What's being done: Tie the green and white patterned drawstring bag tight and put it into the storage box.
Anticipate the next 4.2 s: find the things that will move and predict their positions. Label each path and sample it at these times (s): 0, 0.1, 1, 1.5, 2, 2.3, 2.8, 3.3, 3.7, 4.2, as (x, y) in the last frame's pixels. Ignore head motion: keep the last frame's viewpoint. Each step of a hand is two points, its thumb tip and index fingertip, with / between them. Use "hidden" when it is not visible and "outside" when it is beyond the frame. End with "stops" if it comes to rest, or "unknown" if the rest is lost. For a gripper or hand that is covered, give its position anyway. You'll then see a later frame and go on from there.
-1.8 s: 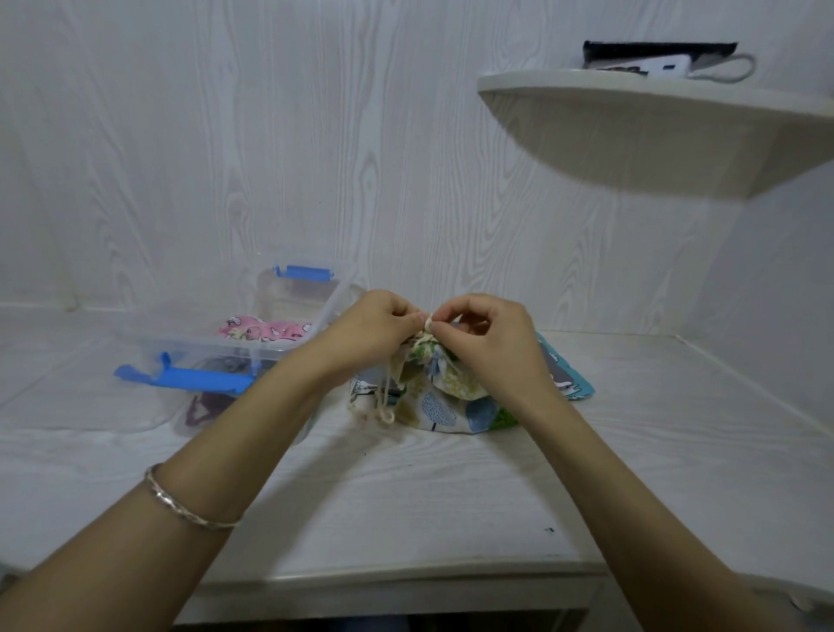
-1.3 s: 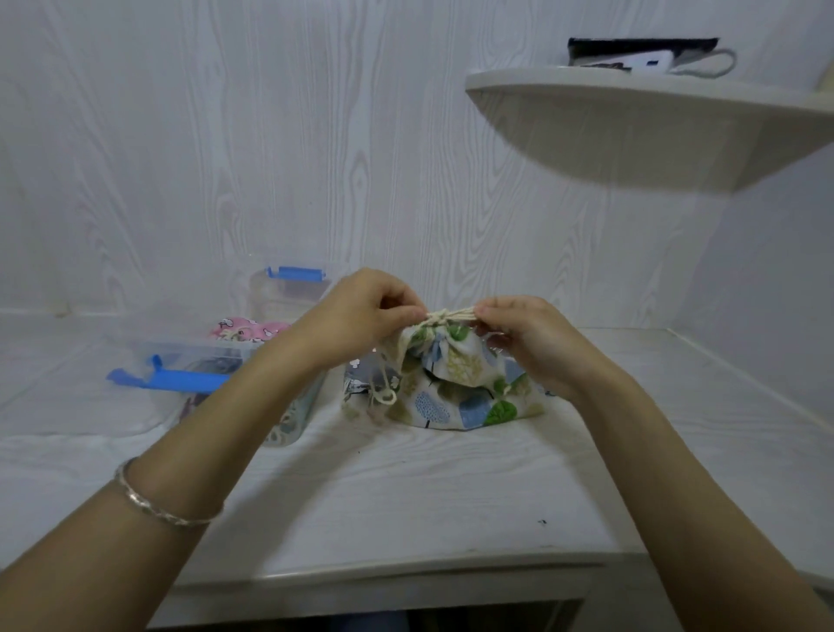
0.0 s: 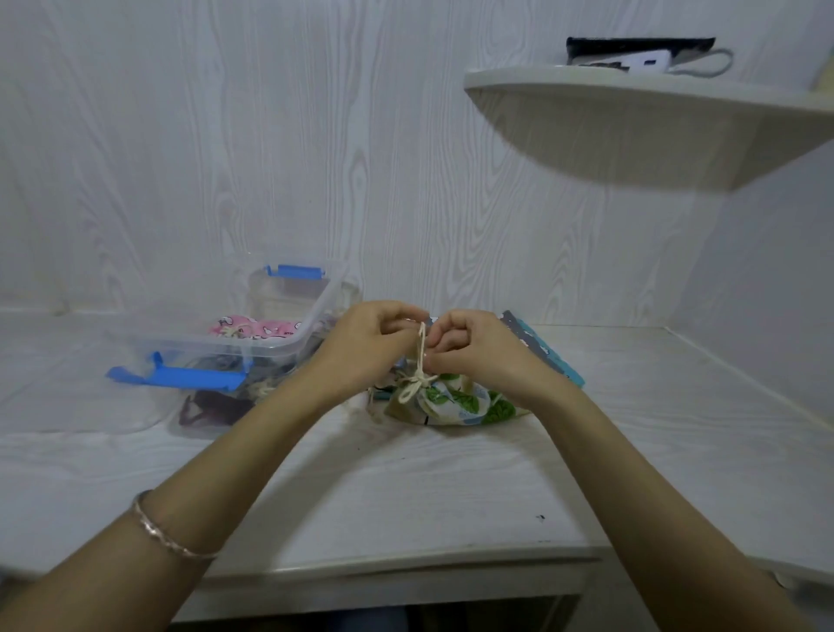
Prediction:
green and white tree-patterned drawstring bag: (456, 401) (456, 399) (433, 397) (445, 397) (461, 393) (445, 390) (451, 350) (393, 209) (246, 155) (193, 247)
left hand: (415, 336)/(433, 320) (429, 348)/(439, 326) (423, 334)/(421, 343) (429, 328)/(424, 346) (406, 333)/(405, 336) (393, 297)/(387, 315) (376, 212)/(477, 258) (295, 64)/(445, 125) (184, 61)/(329, 129) (199, 265)/(226, 282)
right hand: (426, 371)/(429, 353) (430, 368)/(434, 350) (422, 345)/(436, 333) (434, 330)/(428, 327) (470, 344)/(468, 347) (439, 342)/(438, 343) (421, 241)/(417, 239) (478, 229)/(462, 248) (394, 256)/(373, 263) (287, 275)/(275, 256)

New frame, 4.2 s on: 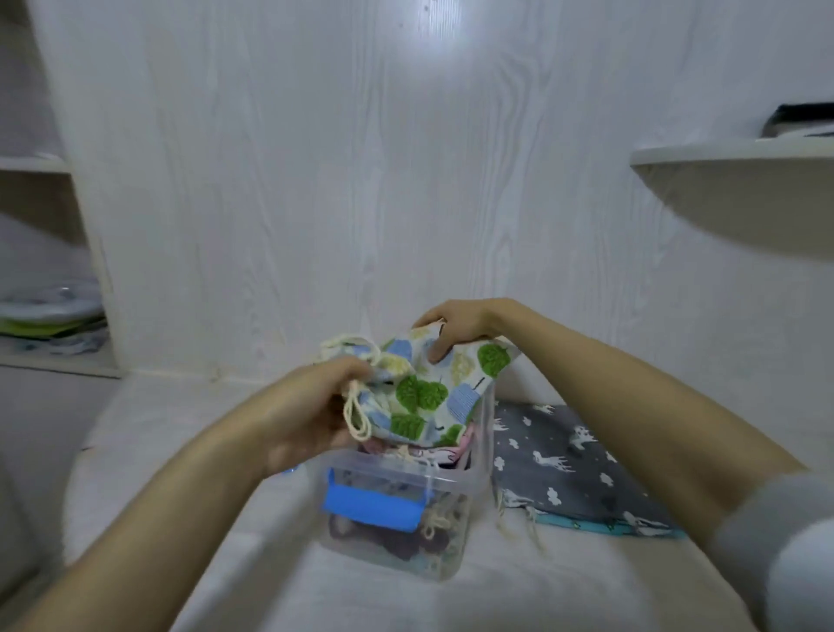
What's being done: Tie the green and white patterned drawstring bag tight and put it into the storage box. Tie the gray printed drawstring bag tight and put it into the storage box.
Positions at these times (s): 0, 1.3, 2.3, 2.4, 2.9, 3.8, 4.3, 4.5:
green and white tree-patterned drawstring bag: (424, 387) (416, 427) (540, 510) stops
gray unicorn-print drawstring bag: (567, 469) (567, 469) (667, 464) (612, 422) (648, 356) (632, 522) (635, 548) (630, 550)
left hand: (379, 373)/(402, 390) (368, 474)/(376, 455) (586, 422)/(576, 418) (605, 414)/(592, 458) (562, 258)/(535, 279) (467, 350)/(485, 352) (672, 336)/(695, 367) (657, 365)/(671, 396)
right hand: (433, 363)/(415, 339) (433, 437)/(431, 418) (586, 430)/(581, 434) (617, 384)/(615, 396) outside/(822, 232) (732, 438)/(734, 459) (626, 415)/(608, 413) (614, 441)/(603, 457)

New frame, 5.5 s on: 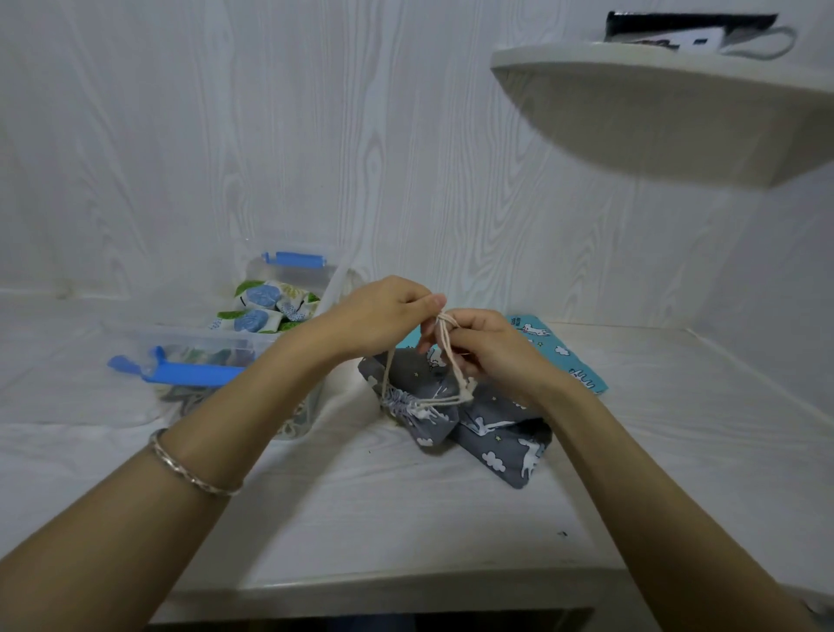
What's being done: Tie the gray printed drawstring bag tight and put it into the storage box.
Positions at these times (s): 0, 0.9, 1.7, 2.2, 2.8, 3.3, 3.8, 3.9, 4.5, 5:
gray unicorn-print drawstring bag: (463, 414) (472, 402) (475, 421) (475, 425) (490, 397) (495, 411) (483, 425) (482, 426) (486, 421) (486, 416)
left hand: (453, 293)/(429, 340) (390, 227)/(396, 262) (479, 267)/(487, 286) (459, 324)/(440, 363) (348, 204)/(345, 234) (515, 339)/(511, 343) (473, 351)/(459, 367) (470, 353)/(462, 365) (470, 334)/(459, 361) (455, 355)/(455, 362)
right hand: (442, 338)/(424, 341) (532, 288)/(527, 311) (447, 355)/(424, 367) (458, 336)/(434, 360) (529, 303)/(508, 321) (496, 312)/(494, 329) (469, 356)/(453, 353) (466, 356)/(461, 366) (470, 347)/(475, 351) (509, 351)/(494, 354)

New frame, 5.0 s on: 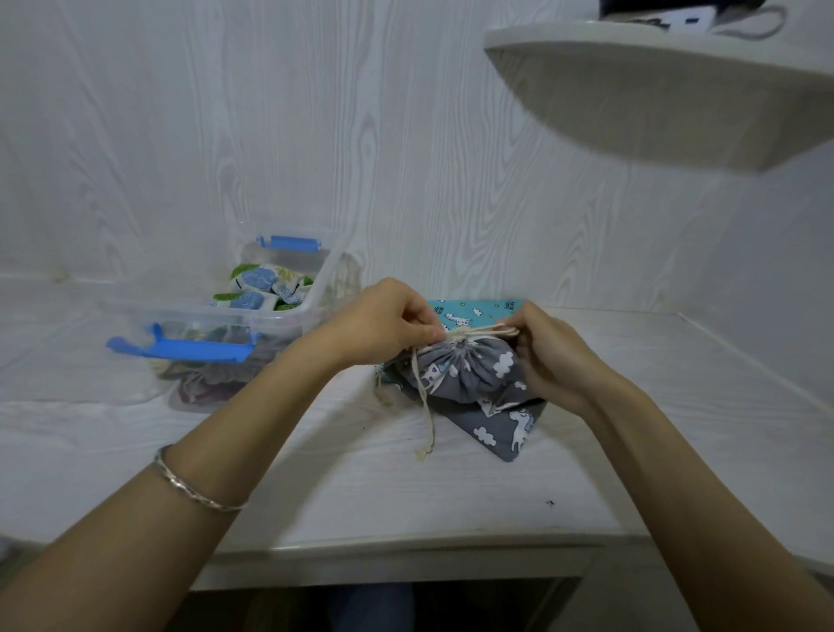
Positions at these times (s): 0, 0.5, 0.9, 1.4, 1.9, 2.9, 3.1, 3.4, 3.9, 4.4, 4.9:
gray unicorn-print drawstring bag: (477, 391) (481, 410) (475, 407) (474, 410) (472, 412) (471, 416) (470, 413) (471, 409) (485, 403) (469, 300) (377, 164)
left hand: (447, 332)/(446, 338) (440, 355)/(442, 358) (398, 311)/(401, 312) (450, 344)/(453, 324) (442, 368)/(437, 357) (453, 359)/(453, 362) (446, 350)/(438, 372) (447, 348)/(436, 374) (460, 409)/(453, 350) (472, 160)/(473, 169) (326, 74)/(315, 91)
right hand: (500, 329)/(485, 332) (437, 365)/(474, 386) (449, 368)/(452, 379) (444, 368)/(442, 369) (442, 376)/(440, 369) (453, 366)/(441, 372) (441, 363)/(446, 366) (450, 339)/(451, 362) (477, 344)/(476, 363) (524, 296)/(502, 324) (412, 252)/(403, 266)

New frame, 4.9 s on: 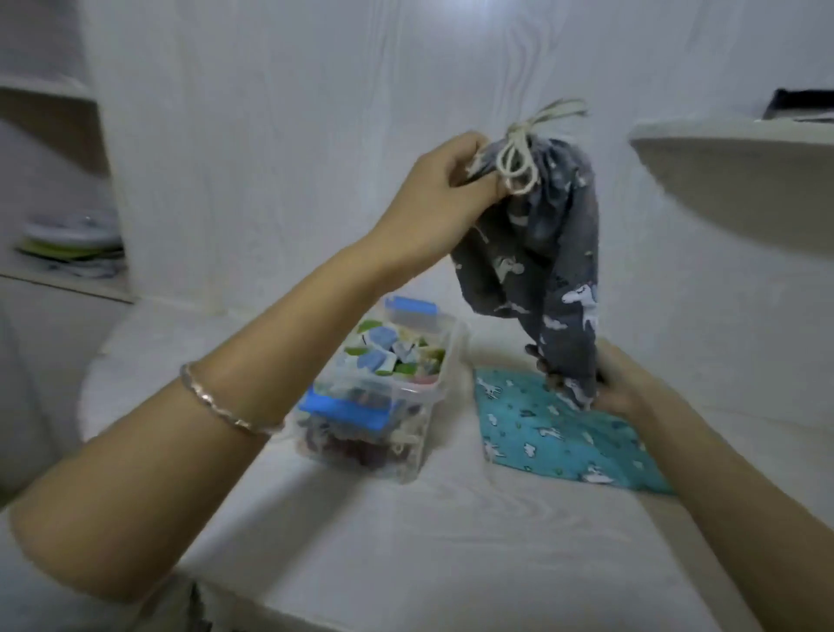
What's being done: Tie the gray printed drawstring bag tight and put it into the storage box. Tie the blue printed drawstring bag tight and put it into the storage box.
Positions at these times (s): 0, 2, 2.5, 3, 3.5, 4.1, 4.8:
gray unicorn-print drawstring bag: (541, 261) (394, 337) (466, 388) stops
teal blue unicorn-print drawstring bag: (554, 433) (554, 433) (554, 433) (668, 464) (665, 453) (619, 455) (629, 536)
left hand: (510, 183)/(493, 194) (401, 383)/(390, 367) (511, 457)/(502, 448) (528, 413)/(533, 420) (502, 320)/(517, 336) (443, 285)/(469, 306) (653, 395)/(620, 424)
right hand: (542, 333)/(528, 345) (383, 337)/(361, 320) (550, 432)/(530, 424) (549, 428)/(540, 430) (704, 328)/(682, 330) (718, 376)/(721, 380) (635, 313)/(624, 328)

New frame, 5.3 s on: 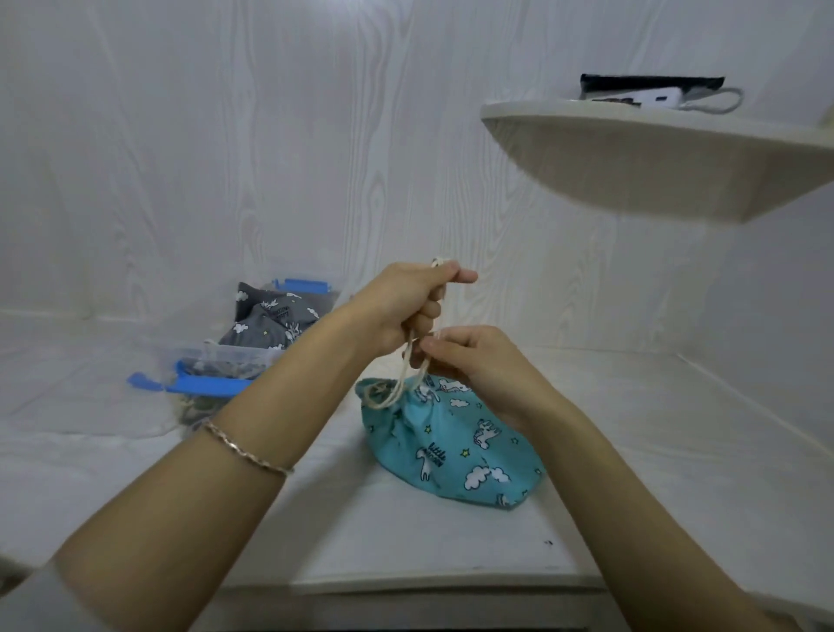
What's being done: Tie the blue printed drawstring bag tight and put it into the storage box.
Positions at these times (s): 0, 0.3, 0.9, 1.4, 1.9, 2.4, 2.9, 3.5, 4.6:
teal blue unicorn-print drawstring bag: (452, 443) (459, 441) (457, 457) (458, 449) (467, 445) (463, 449) (463, 463) (466, 449) (464, 454)
left hand: (455, 264)/(474, 281) (355, 262)/(368, 284) (441, 258)/(476, 270) (444, 307)/(445, 342) (457, 333)/(450, 366) (437, 346)/(431, 380) (432, 358)/(425, 372) (457, 365)/(467, 368) (463, 355)/(464, 352)
right hand: (418, 343)/(409, 359) (473, 333)/(458, 336) (413, 368)/(397, 378) (454, 326)/(437, 329) (467, 355)/(445, 360) (490, 303)/(461, 316) (447, 388)/(440, 390) (454, 359)/(444, 386) (463, 357)/(450, 376)

